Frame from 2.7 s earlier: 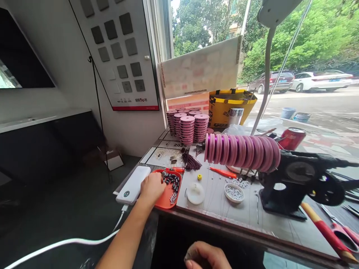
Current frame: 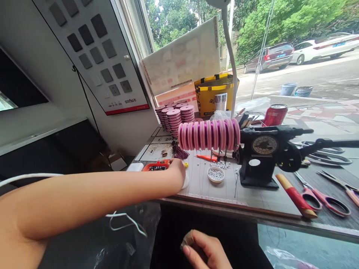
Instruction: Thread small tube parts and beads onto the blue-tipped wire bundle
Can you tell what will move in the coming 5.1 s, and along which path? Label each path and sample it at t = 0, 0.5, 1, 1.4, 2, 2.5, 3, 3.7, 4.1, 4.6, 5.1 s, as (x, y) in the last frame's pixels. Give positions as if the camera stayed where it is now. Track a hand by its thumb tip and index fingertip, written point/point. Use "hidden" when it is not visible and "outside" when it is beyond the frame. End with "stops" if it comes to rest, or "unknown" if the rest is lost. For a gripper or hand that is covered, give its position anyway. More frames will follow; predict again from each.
blue-tipped wire bundle: hidden (170, 171) (169, 221) (173, 226) (178, 228) (176, 228) (173, 226) (166, 227) (165, 229) (161, 225) (160, 223)
left hand: (179, 189)/(181, 187) (165, 185)/(171, 186) (172, 221)/(177, 227) (177, 228)/(174, 222) (174, 235)/(172, 222) (175, 235)/(172, 222) (173, 226)/(177, 224) (171, 225)/(177, 231) (176, 229)/(176, 236) (168, 226)/(176, 231) (161, 218)/(166, 227)

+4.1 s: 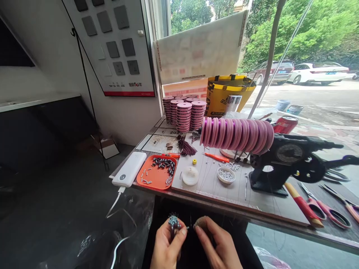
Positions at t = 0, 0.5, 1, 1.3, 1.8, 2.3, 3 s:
blue-tipped wire bundle: (174, 223) (171, 219) (170, 217) (172, 219) (171, 220) (172, 223) (160, 221)
left hand: (188, 224)/(185, 232) (182, 221)/(185, 227) (174, 212)/(175, 222) (180, 218)/(178, 231) (180, 219)/(180, 224) (182, 223)/(180, 229) (174, 217)/(178, 235)
right hand: (195, 229)/(196, 237) (189, 235)/(191, 237) (192, 235)/(189, 242) (193, 237)/(191, 244) (192, 235)/(193, 246) (196, 227)/(197, 237) (190, 235)/(193, 247)

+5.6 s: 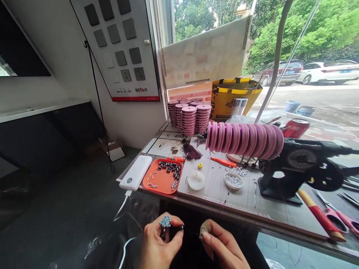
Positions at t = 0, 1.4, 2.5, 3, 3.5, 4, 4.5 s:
blue-tipped wire bundle: (165, 223) (176, 243) (183, 222) (182, 227) (180, 232) (175, 230) (176, 232)
left hand: (181, 229)/(182, 229) (186, 240)/(189, 243) (186, 228)/(189, 226) unknown

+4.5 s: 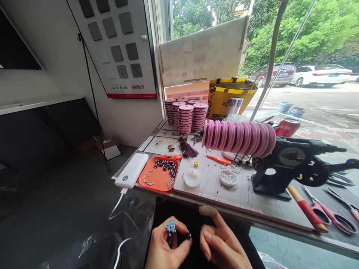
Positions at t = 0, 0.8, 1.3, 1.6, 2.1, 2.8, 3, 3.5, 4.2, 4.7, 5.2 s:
blue-tipped wire bundle: (171, 228) (169, 228) (170, 228) (170, 228) (170, 227) (165, 222) (163, 222) (172, 231) (170, 231) (172, 232) (174, 233)
left hand: (188, 238)/(186, 239) (187, 235)/(184, 236) (187, 236)/(185, 238) (187, 236)/(185, 237) (187, 236)/(186, 236) (192, 236)/(186, 231) (188, 230)/(185, 229) (190, 237)/(189, 237) (190, 238)/(190, 238) unknown
right hand: (206, 230)/(197, 212) (205, 233)/(195, 216) (205, 230)/(196, 216) (205, 230)/(196, 216) (199, 234)/(191, 227) (195, 235)/(192, 237) (207, 228)/(201, 226) (204, 233)/(198, 227) (199, 235)/(194, 230) (191, 237)/(194, 248) (195, 229)/(198, 242)

